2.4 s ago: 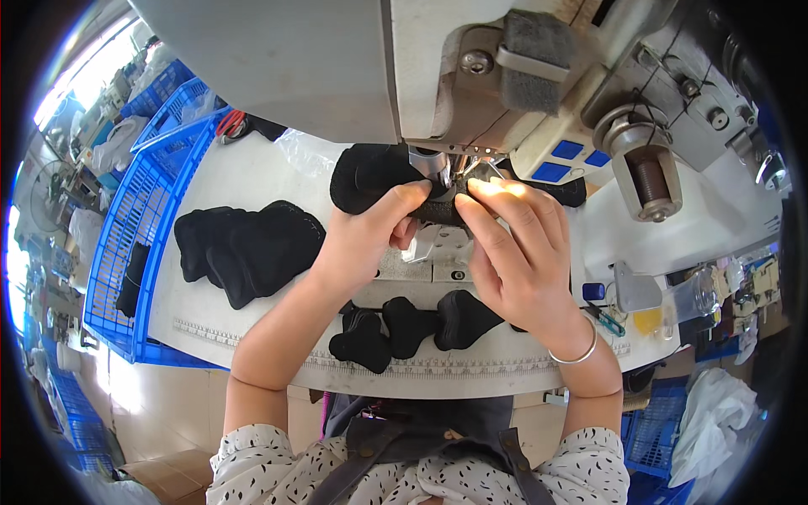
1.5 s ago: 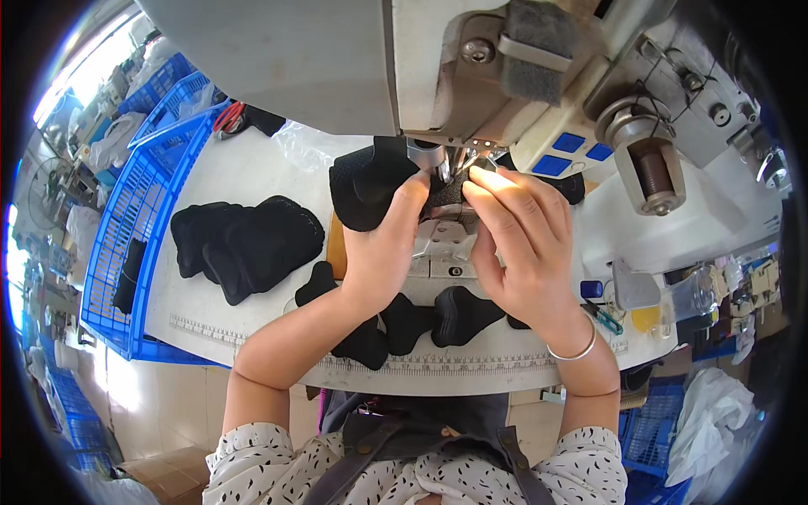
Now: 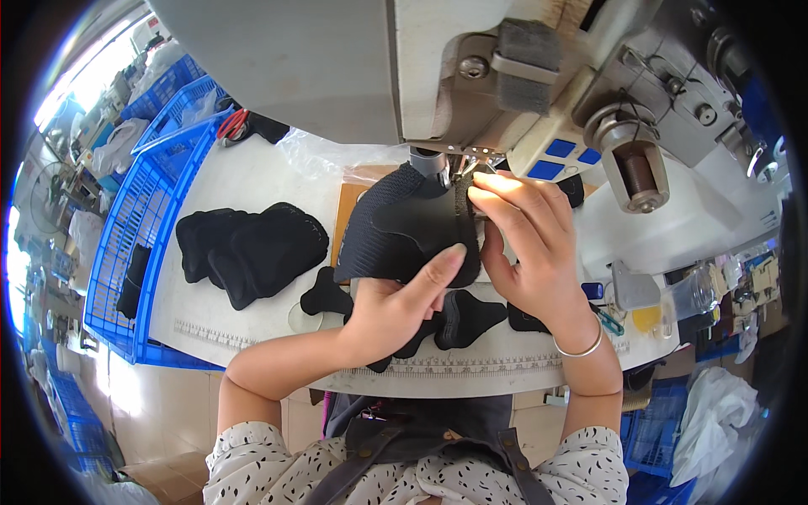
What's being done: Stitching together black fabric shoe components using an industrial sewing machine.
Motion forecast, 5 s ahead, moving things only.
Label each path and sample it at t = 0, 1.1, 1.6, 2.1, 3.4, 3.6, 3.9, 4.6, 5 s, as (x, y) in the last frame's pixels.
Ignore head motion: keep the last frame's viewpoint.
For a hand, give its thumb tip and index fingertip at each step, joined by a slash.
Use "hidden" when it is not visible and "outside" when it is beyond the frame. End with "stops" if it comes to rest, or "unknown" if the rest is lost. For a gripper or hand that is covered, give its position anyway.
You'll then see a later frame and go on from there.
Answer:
black mesh shoe tongue with overlay: (410, 227) (406, 227) (403, 211) (399, 182) (373, 191) (375, 193) (392, 228) (395, 233) (405, 235)
left hand: (454, 250)/(458, 257) (443, 247)/(441, 281) (437, 232)/(430, 272) (429, 199)/(419, 236) (437, 197)/(436, 211) (388, 210)/(395, 174) (400, 214)/(390, 195) (404, 216)/(412, 195) (412, 227)/(417, 203)
right hand: (502, 227)/(483, 198) (501, 250)/(480, 233) (495, 244)/(481, 226) (485, 231)/(477, 214) (490, 228)/(476, 199) (490, 222)/(474, 193) (494, 224)/(478, 199) (495, 224)/(477, 196) (499, 224)/(480, 192)

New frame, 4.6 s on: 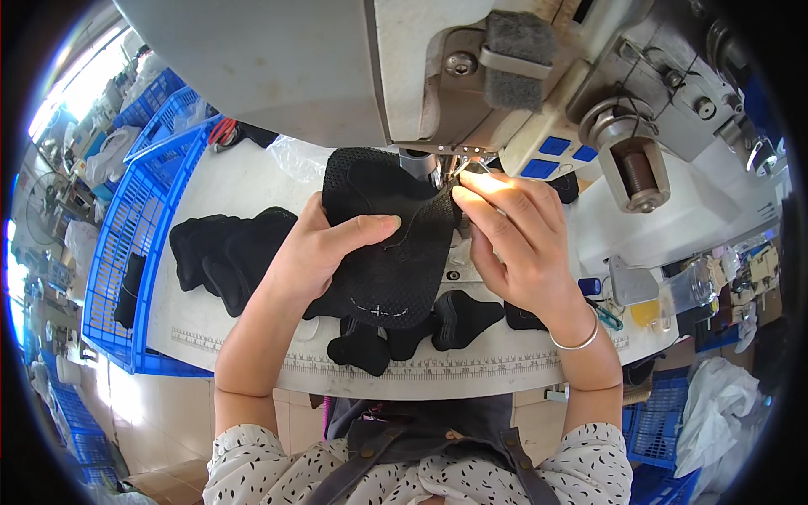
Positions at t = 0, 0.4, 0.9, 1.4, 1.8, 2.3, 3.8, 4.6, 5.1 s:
black mesh shoe tongue with overlay: (388, 236) (398, 238) (412, 237) (433, 238) (427, 225) (430, 211) (423, 201) (415, 206) (407, 206)
left hand: (397, 219)/(404, 196) (405, 229)/(409, 204) (417, 233)/(415, 206) (455, 248)/(452, 229) (453, 229)/(451, 225) (434, 208)/(428, 203) (387, 167)/(407, 186) (395, 202)/(391, 211) (407, 219)/(409, 218)
right hand: (490, 223)/(470, 196) (494, 223)/(474, 192) (503, 221)/(480, 197) (515, 224)/(491, 202) (510, 218)/(489, 195) (506, 221)/(489, 196) (502, 209)/(483, 190) (500, 217)/(481, 196) (504, 216)/(483, 193)

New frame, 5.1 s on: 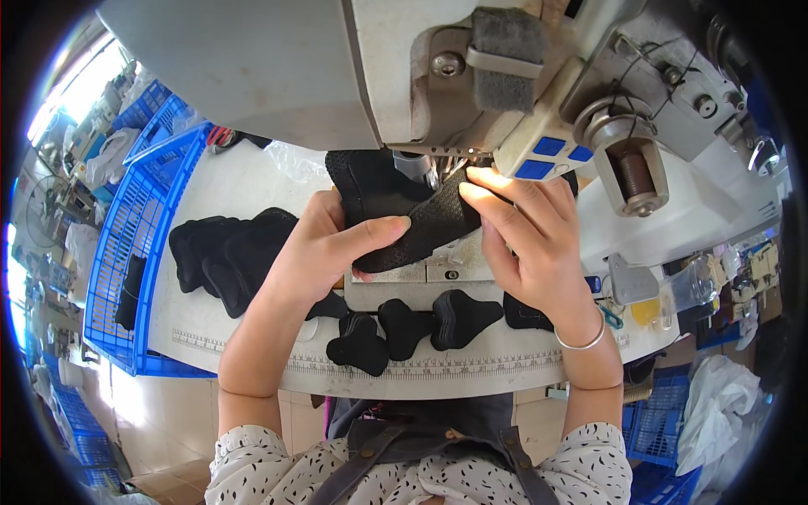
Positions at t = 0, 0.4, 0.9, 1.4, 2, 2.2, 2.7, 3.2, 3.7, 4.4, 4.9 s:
black mesh shoe tongue with overlay: (404, 207) (405, 210) (401, 212) (409, 220) (410, 214) (413, 214) (418, 218) (416, 212) (413, 203) (265, 255) (265, 255)
black mesh shoe tongue panel: (524, 312) (524, 312) (524, 312) (524, 312) (524, 312) (524, 312) (524, 312) (524, 312) (524, 312) (524, 312) (522, 293)
left hand: (404, 220)/(406, 219) (420, 226)/(417, 217) (431, 230)/(421, 218) (456, 238)/(454, 222) (445, 229)/(445, 236) (444, 231)/(443, 231) (450, 238)/(451, 236) (446, 235)/(447, 236) (438, 217)/(437, 225) (230, 245)/(221, 273) (408, 333)/(401, 300)
right hand: (502, 216)/(481, 194) (502, 217)/(480, 194) (503, 226)/(480, 199) (507, 227)/(478, 199) (506, 218)/(480, 192) (508, 213)/(480, 188) (513, 220)/(479, 192) (515, 218)/(480, 189) (514, 216)/(482, 184) (552, 284)/(558, 260) (542, 294)/(571, 261)

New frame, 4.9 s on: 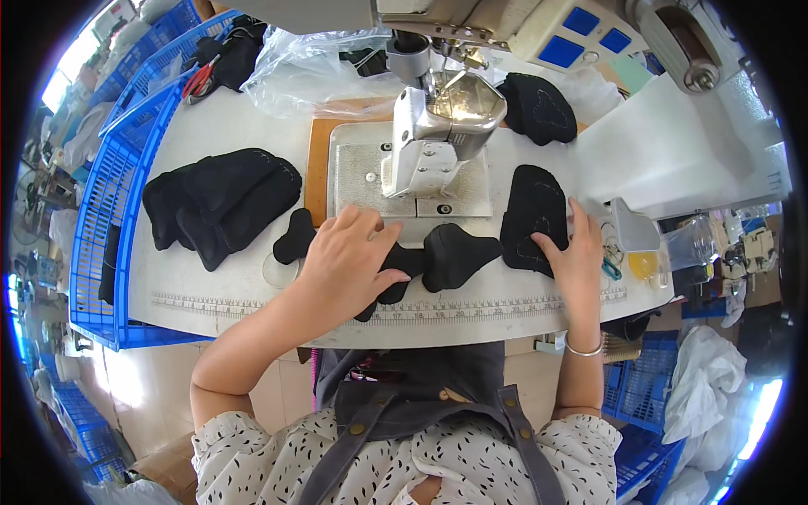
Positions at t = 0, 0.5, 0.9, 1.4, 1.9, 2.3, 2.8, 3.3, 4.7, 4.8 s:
black mesh shoe tongue panel: (534, 221) (540, 231) (598, 222) (428, 220) (391, 260) (400, 257) (422, 250) (422, 253) (395, 96) (411, 84)
small black three-lobed overlay patch: (404, 264) (401, 272) (433, 256) (463, 258) (459, 284) (451, 302) (456, 306) (446, 311) (397, 132) (410, 126)
left hand: (400, 272)/(392, 235) (406, 270)/(401, 248) (416, 250)/(416, 244) (442, 278)/(435, 244) (446, 290)/(450, 260) (452, 299)/(453, 280) (453, 293)/(447, 297) (441, 283)/(430, 302) (391, 106)/(393, 110) (407, 95)/(402, 97)
right hand: (542, 236)/(573, 203) (547, 239)/(580, 213) (588, 235)/(601, 222) (480, 282)/(499, 276) (481, 307)/(506, 305) (479, 317)/(501, 313) (480, 321)/(502, 315) (474, 328)/(493, 317) (471, 167)/(471, 188) (481, 158)/(478, 175)

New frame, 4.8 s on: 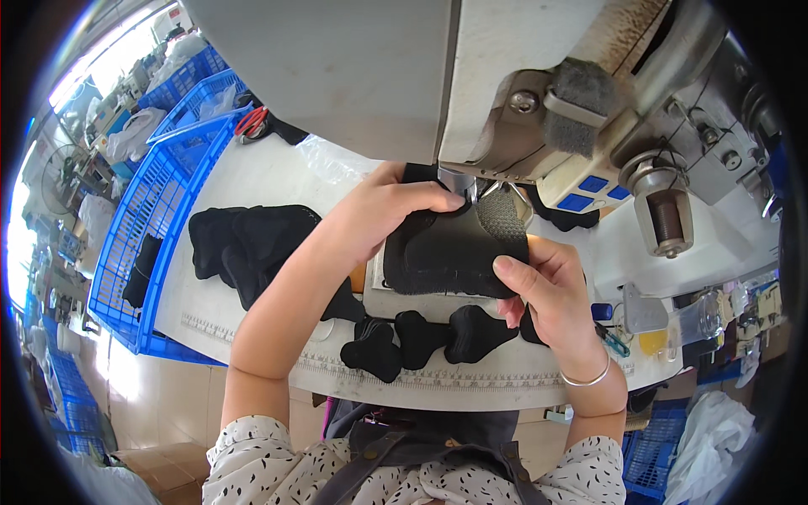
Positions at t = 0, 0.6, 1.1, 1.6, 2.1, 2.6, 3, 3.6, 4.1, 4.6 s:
black mesh shoe tongue panel: (452, 237) (456, 236) (459, 233) (460, 228) (450, 223) (455, 209) (458, 212) (458, 212) (454, 202) (430, 189)
small black three-lobed overlay patch: (447, 235) (457, 235) (459, 232) (461, 228) (445, 217) (440, 198) (443, 193) (441, 186) (424, 175) (420, 178)
left hand: (446, 197)/(441, 194) (456, 188)/(462, 193) (454, 193)/(464, 178) (448, 206)/(446, 208) (465, 239)/(459, 228) (458, 227)/(460, 210) (447, 209)/(439, 214) (443, 199)/(446, 196) (446, 197)/(439, 212) (446, 203)/(434, 226)
right hand: (501, 261)/(499, 272) (500, 256)/(492, 265) (499, 258)/(490, 264) (492, 250)/(494, 279) (528, 247)/(525, 243) (521, 254)/(508, 228) (516, 259)/(504, 226) (514, 254)/(504, 217) (516, 256)/(510, 209) (507, 254)/(499, 214)

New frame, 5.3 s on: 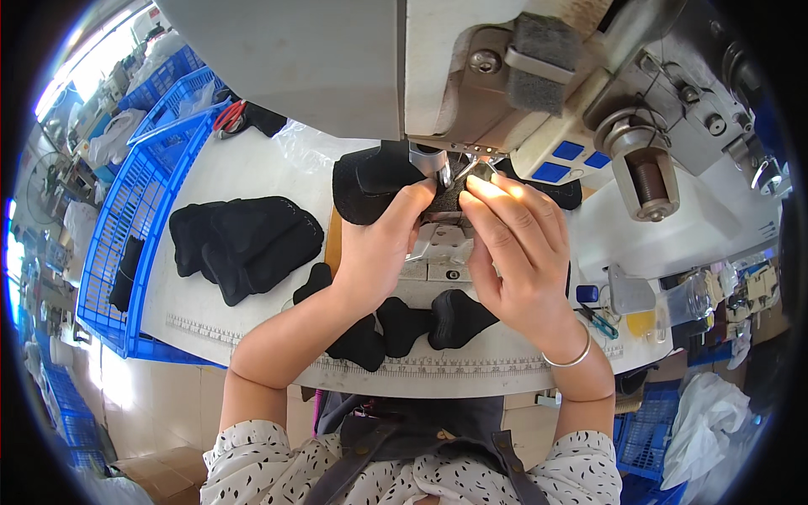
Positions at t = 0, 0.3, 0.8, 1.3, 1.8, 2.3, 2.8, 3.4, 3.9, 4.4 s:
black mesh shoe tongue panel: (386, 181) (385, 181) (388, 211) (392, 216) (388, 211) (381, 215) (379, 221) (393, 218) (392, 193) (389, 172)
small black three-lobed overlay patch: (389, 170) (389, 170) (395, 197) (404, 207) (407, 206) (409, 211) (410, 215) (421, 212) (414, 185) (399, 159)
left hand: (424, 186)/(435, 189) (423, 186)/(432, 191) (398, 214)/(406, 223) (410, 232)/(421, 217) (395, 216)/(407, 222) (410, 238)/(413, 238) (422, 242)/(422, 248) (437, 240)/(439, 254) (431, 203)/(418, 234) (418, 192)/(429, 201)
right hand: (492, 236)/(475, 203) (493, 230)/(476, 198) (492, 227)/(474, 198) (496, 228)/(478, 195) (496, 228)/(480, 196) (485, 241)/(466, 222) (488, 238)/(468, 217) (500, 235)/(480, 211) (497, 232)/(479, 209) (494, 230)/(476, 206)

